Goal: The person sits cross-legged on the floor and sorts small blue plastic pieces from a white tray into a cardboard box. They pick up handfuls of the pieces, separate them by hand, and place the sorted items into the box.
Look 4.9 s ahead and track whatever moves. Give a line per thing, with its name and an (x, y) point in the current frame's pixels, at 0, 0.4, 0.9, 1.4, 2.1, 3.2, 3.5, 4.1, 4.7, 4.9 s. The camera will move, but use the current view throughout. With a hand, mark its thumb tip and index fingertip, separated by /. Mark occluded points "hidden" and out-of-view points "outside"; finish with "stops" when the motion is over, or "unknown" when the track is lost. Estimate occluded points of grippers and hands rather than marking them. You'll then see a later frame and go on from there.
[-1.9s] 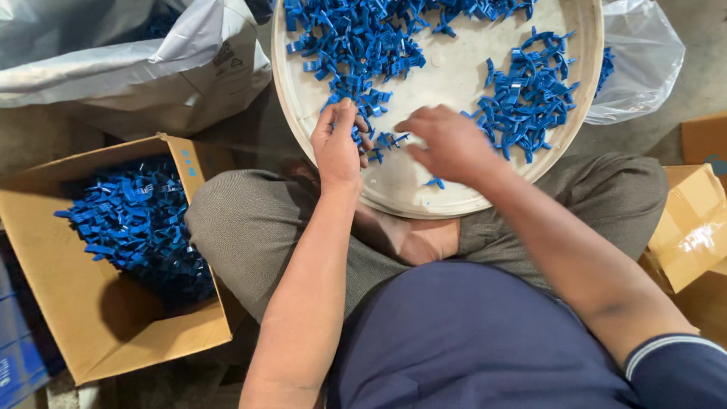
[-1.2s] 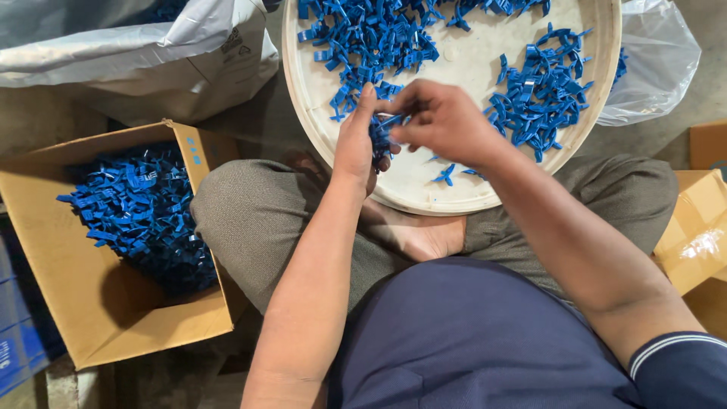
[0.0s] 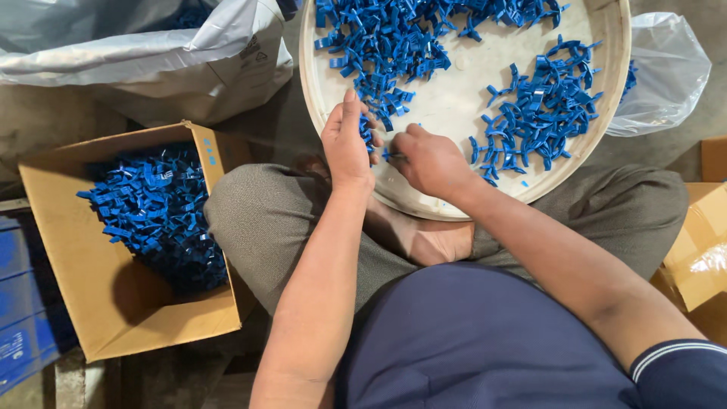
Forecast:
handful of blue plastic pieces: (367, 133) (379, 140) (370, 130) (365, 131) (274, 96) hidden hidden hidden hidden hidden
handful of blue plastic pieces: hidden hidden hidden hidden hidden hidden hidden (367, 150) (376, 169) (378, 170)
small pile of blue plastic pieces: (545, 108) (545, 108) (550, 88) (541, 108) stops
left hand: (346, 95)/(363, 114) (360, 96)/(387, 118) (350, 90)/(374, 108) (349, 92)/(365, 109) (232, 51)/(257, 80) (397, 160)/(400, 160) (370, 146)/(371, 148) (382, 138)/(381, 141) (370, 129)/(376, 135) (374, 130)/(381, 139)
right hand: (400, 164)/(399, 150) (413, 130)/(419, 125) (459, 167)/(455, 157) (432, 67)/(438, 34) (451, 174)/(448, 159) (461, 179)/(473, 166) (427, 171)/(434, 140) (421, 174)/(420, 161) (409, 160)/(410, 139) (412, 162)/(417, 146)

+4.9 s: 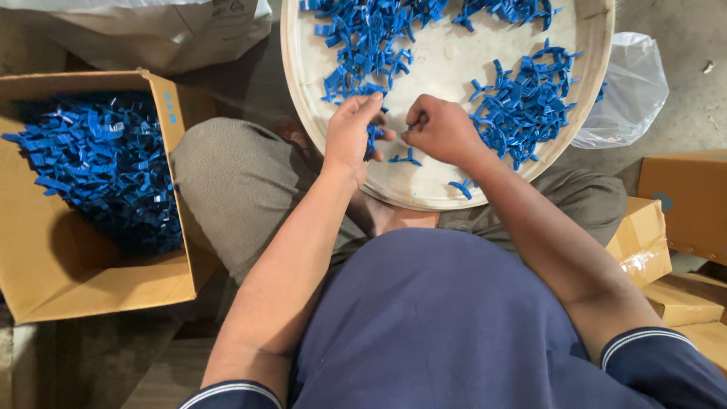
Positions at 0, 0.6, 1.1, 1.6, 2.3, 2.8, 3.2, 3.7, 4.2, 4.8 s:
handful of blue plastic pieces: (371, 137) (343, 123) (345, 118) (357, 118) (342, 112) (350, 113) (350, 113) (333, 120) (344, 119) (342, 114)
left hand: (377, 93)/(380, 106) (334, 86)/(335, 91) (335, 86)/(334, 87) (355, 85)/(353, 85) (333, 70)/(330, 83) (342, 70)/(339, 80) (341, 66)/(339, 76) (302, 72)/(314, 85) (327, 69)/(331, 85) (347, 79)/(346, 90)
right hand: (404, 138)/(412, 122) (449, 162)/(448, 145) (414, 150)/(413, 130) (481, 133)/(476, 121) (386, 142)/(382, 134) (386, 152)/(382, 127) (454, 151)/(448, 135) (377, 121)/(361, 87) (483, 119)/(489, 109) (410, 115)/(387, 86)

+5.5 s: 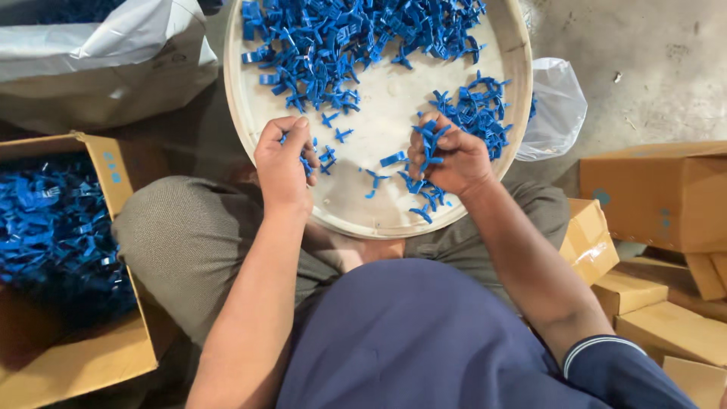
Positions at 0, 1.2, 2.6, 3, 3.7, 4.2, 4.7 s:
handful of blue plastic pieces: (303, 160) (271, 143) (272, 137) (269, 139) (273, 140) (331, 140) (307, 155)
left hand: (304, 121)/(302, 127) (260, 114)/(267, 121) (287, 115)/(287, 126) (274, 111)/(282, 124) (264, 110)/(275, 122) (354, 132)/(347, 153) (299, 112)/(305, 119)
right hand: (448, 141)/(430, 123) (339, 170)/(316, 154) (404, 104)/(409, 96) (335, 137)/(332, 109) (316, 151)/(325, 140) (349, 103)/(361, 110) (380, 161)/(383, 145)

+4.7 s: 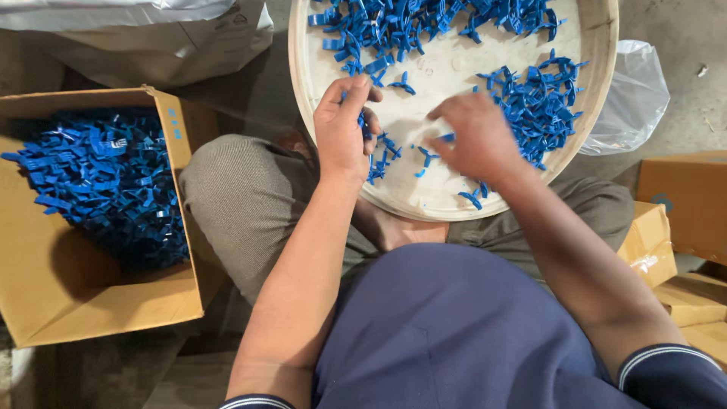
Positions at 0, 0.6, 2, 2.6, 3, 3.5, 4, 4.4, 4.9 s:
handful of blue plastic pieces: (363, 127) (315, 113) (318, 110) (327, 113) (330, 115) (351, 119) stops
left hand: (362, 81)/(367, 89) (287, 68)/(300, 84) (302, 69)/(311, 90) (313, 69)/(319, 91) (320, 69)/(325, 91) (346, 68)/(353, 91) (337, 71)/(371, 83) (327, 72)/(353, 80) (333, 72)/(362, 84)
right hand: (432, 143)/(438, 126) (374, 172)/(367, 115) (379, 137)/(364, 122) (372, 184)/(347, 150) (370, 174)/(350, 144) (384, 134)/(384, 114) (377, 107)/(372, 70) (377, 141)/(385, 123) (384, 129)/(388, 89)

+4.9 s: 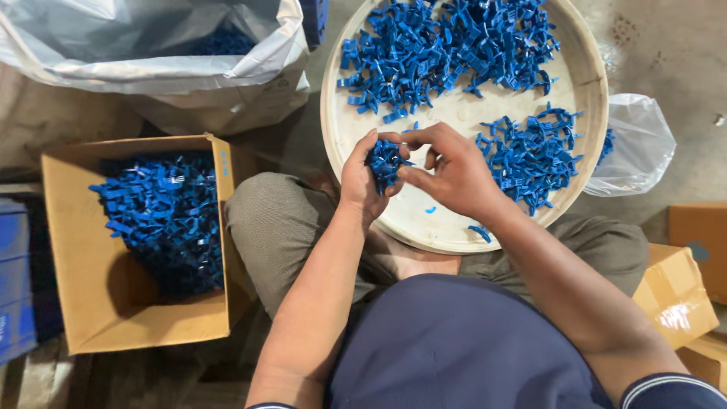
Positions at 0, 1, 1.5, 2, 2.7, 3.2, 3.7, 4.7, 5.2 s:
small pile of blue plastic pieces: (529, 157) (560, 158) (554, 156) (538, 174) (538, 174) (538, 174) (538, 174) (559, 145) (558, 128)
large pile of blue plastic pieces: (449, 56) (449, 56) (449, 56) (455, 54) (450, 53) (478, 57) stops
left hand: (370, 129)/(392, 138) (364, 148)/(336, 120) (421, 200)/(404, 170) (377, 175)/(359, 144) (400, 155)/(388, 136) (395, 141)/(383, 114) (422, 171)/(423, 143) (419, 135)/(425, 119) (413, 128)/(417, 110)
right hand: (410, 173)/(414, 141) (459, 229)/(459, 196) (495, 162)/(506, 134) (495, 89)/(526, 57) (490, 62)/(531, 40) (400, 203)/(402, 166) (466, 191)/(470, 176) (491, 198)/(498, 181) (505, 162)/(511, 146)

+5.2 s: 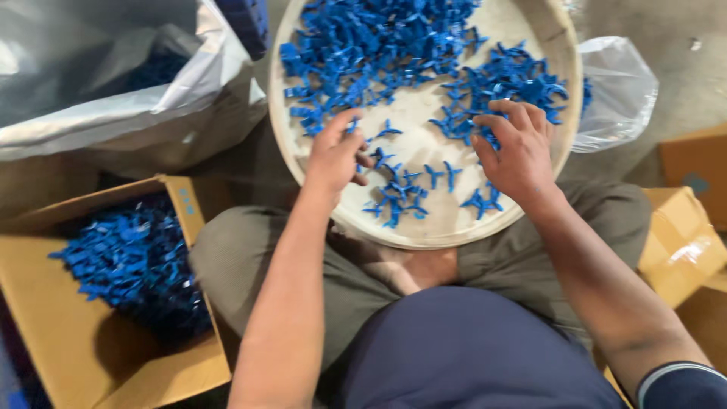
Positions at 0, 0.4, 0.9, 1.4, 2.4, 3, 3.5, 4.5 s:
handful of blue plastic pieces: (354, 134) (365, 147) (372, 139) (386, 164) (337, 135) (383, 151) (392, 146) (360, 147)
small pile of blue plastic pieces: (507, 97) (517, 109) stops
left hand: (362, 136)/(362, 116) (360, 125)/(376, 130) (392, 139)/(389, 140) (392, 137)/(401, 141) (347, 115)/(347, 123) (384, 129)/(393, 131) (387, 135)/(395, 138) (341, 105)/(370, 116)
right hand: (469, 144)/(471, 125) (406, 139)/(410, 129) (451, 177)/(452, 164) (446, 183)/(450, 178) (370, 152)/(377, 134) (402, 122)/(406, 122) (413, 129)/(401, 118) (377, 130)/(370, 120)

